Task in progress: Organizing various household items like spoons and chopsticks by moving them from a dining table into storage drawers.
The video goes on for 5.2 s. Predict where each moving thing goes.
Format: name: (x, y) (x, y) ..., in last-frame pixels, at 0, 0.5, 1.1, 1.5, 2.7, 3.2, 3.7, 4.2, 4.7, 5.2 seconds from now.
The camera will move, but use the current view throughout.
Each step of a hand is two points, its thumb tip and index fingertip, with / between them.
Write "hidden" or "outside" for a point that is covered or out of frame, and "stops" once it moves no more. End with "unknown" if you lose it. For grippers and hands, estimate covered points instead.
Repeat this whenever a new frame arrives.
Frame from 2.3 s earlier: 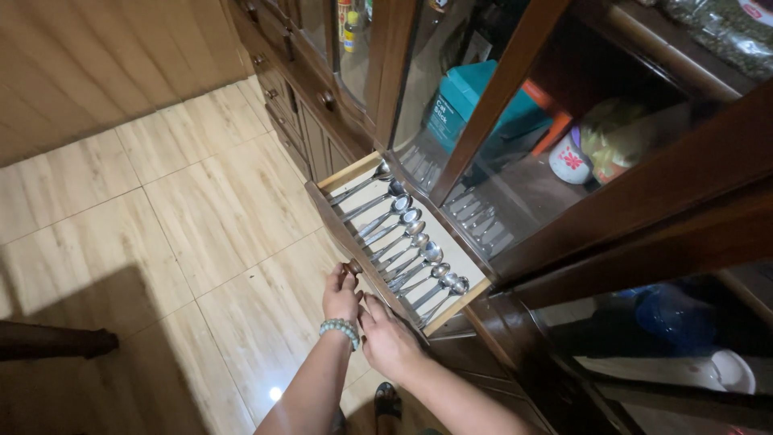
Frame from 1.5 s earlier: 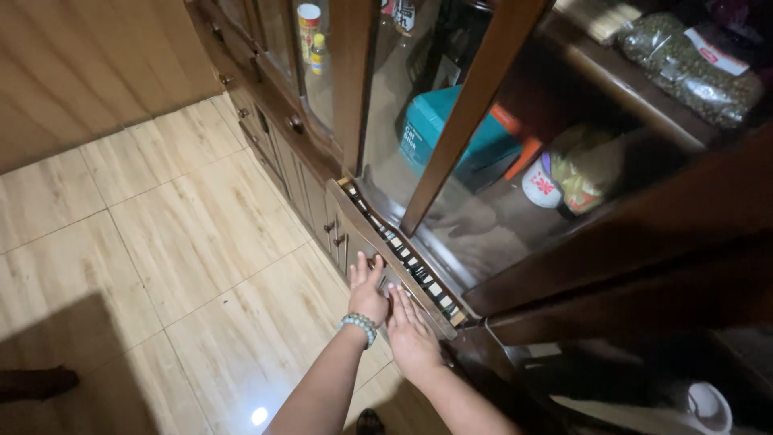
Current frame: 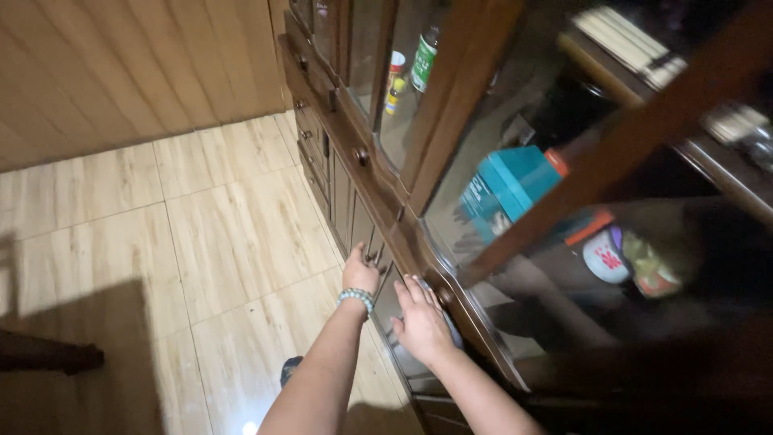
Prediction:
wooden drawer with pale bottom: (362, 157) (362, 157) (390, 189) (358, 174) (305, 225) (298, 243) stops
bundle of chopsticks: hidden hidden hidden (298, 247) (298, 247) (298, 247) (315, 254) (315, 258) (320, 269) (313, 272)
left hand: (368, 268)/(361, 244) (358, 215)/(353, 207) (393, 213)/(387, 206) (362, 225)/(359, 216) (249, 264)/(251, 258) (244, 247)/(236, 223) (313, 276)/(291, 246) (312, 276)/(288, 253) (312, 275)/(297, 256) (312, 281)/(298, 279)
right hand: (398, 320)/(400, 283) (375, 275)/(384, 241) (388, 281)/(401, 250) (382, 271)/(396, 231) (270, 323)/(280, 294) (319, 269)/(318, 258) (370, 249)/(365, 240) (346, 262)/(333, 243) (347, 281)/(357, 270) (318, 296)/(342, 274)

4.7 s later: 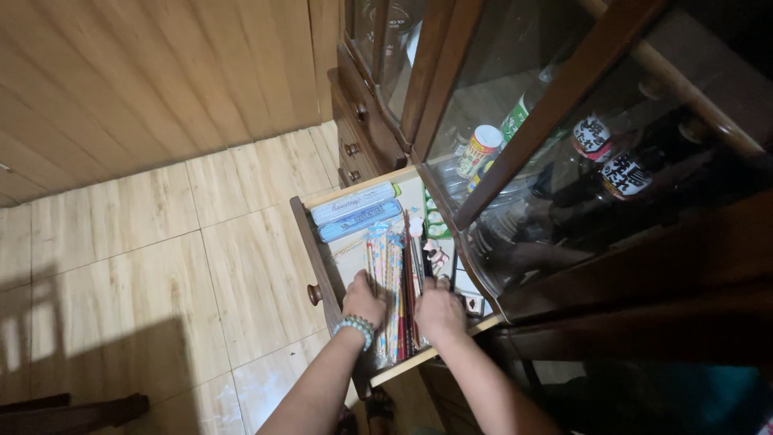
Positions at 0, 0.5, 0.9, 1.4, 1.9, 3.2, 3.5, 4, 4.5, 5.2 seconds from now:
left hand: (383, 294)/(365, 274) (385, 302)/(367, 298) (397, 306)/(381, 309) (395, 295)/(380, 304) (388, 295)/(378, 302) (389, 292)/(397, 284) (377, 287)/(377, 262) (379, 274)/(374, 265) (379, 266)/(360, 268) (371, 269)/(373, 279)
right hand: (421, 302)/(427, 289) (396, 319)/(417, 295) (397, 304)/(412, 299) (397, 293)/(399, 299) (380, 285)/(393, 299) (392, 278)/(388, 287) (386, 275)/(380, 282) (388, 274)/(382, 283) (378, 271)/(381, 275) (370, 274)/(383, 275)

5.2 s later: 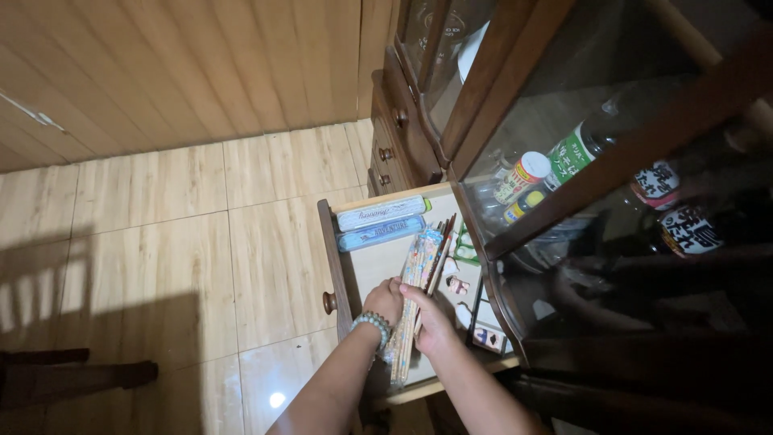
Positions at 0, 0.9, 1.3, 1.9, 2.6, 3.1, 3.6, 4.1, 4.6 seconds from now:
bundle of chopsticks: (414, 300) (387, 298) (273, 353) outside outside outside outside outside outside
left hand: (398, 276)/(397, 285) (357, 281)/(361, 275) (222, 368)/(236, 346) outside outside outside outside outside outside
right hand: (399, 283)/(410, 284) (383, 295)/(383, 294) (271, 356)/(283, 340) outside outside outside outside outside outside

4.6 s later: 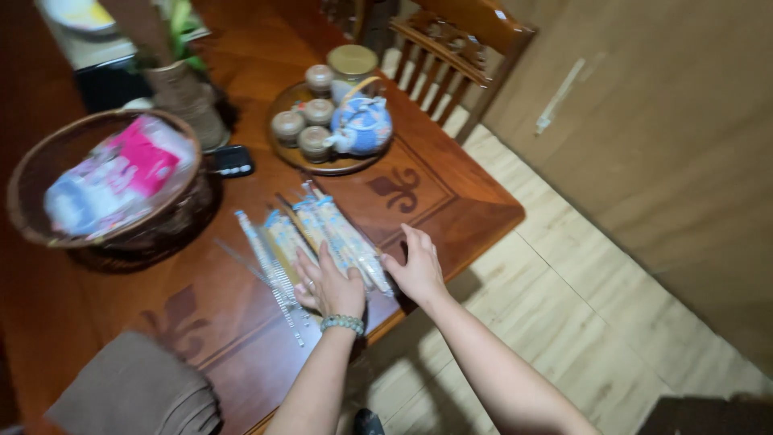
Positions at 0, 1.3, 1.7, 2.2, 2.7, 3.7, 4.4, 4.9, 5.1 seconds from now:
left hand: (353, 271)/(323, 242) outside outside outside outside outside outside outside outside
right hand: (384, 258)/(402, 227) outside outside outside outside outside outside outside outside

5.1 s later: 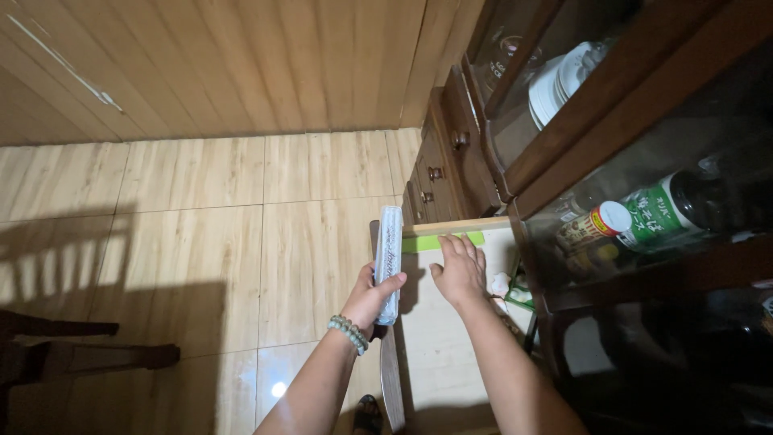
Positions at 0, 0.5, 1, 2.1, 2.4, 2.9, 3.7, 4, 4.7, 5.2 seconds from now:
blue cutlery case: (379, 263) (371, 266) (288, 281) outside outside outside outside stops
white lettered cutlery case: (389, 263) (361, 266) (275, 285) outside outside outside outside stops
lime green case: (440, 242) (429, 259) (337, 265) outside outside outside outside stops
black box of chopstick rests: (511, 358) (511, 358) (511, 358) (511, 358) (511, 358) (511, 358) (511, 358) (511, 358) (535, 308) (546, 288)
left hand: (404, 276)/(384, 265) (382, 271)/(367, 261) (315, 278)/(311, 276) outside outside outside (107, 374)/(32, 353) (255, 307)/(230, 263) (446, 303)/(446, 266) (464, 303)/(471, 274)
right hand: (432, 267)/(440, 240) (440, 277)/(455, 265) (376, 261)/(392, 241) outside outside outside (144, 350)/(139, 334) (298, 275)/(297, 262) (515, 318)/(544, 300) (503, 299)/(535, 280)

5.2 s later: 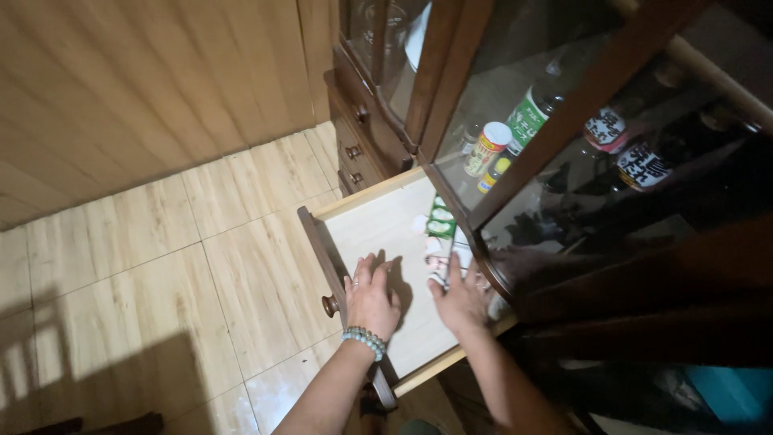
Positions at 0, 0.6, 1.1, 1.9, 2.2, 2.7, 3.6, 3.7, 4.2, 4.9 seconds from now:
small white plastic packet: hidden hidden (444, 275) (151, 394) outside outside outside outside hidden hidden
black box of chopstick rests: (458, 260) (428, 275) (428, 275) (428, 275) (428, 275) (428, 275) (428, 275) (428, 275) (428, 275) (394, 294)
left hand: (390, 295)/(391, 266) (401, 297)/(402, 267) (413, 289)/(407, 269) (207, 360)/(198, 355) outside outside (85, 382)/(48, 349) (147, 346)/(127, 311) (340, 308)/(352, 290) (356, 315)/(363, 294)
right hand: (429, 281)/(454, 254) (457, 298)/(484, 286) (417, 311)/(439, 270) (200, 337)/(205, 326) (91, 398)/(94, 386) outside (187, 323)/(189, 302) (241, 303)/(243, 285) (414, 295)/(426, 280) (404, 325)/(408, 311)

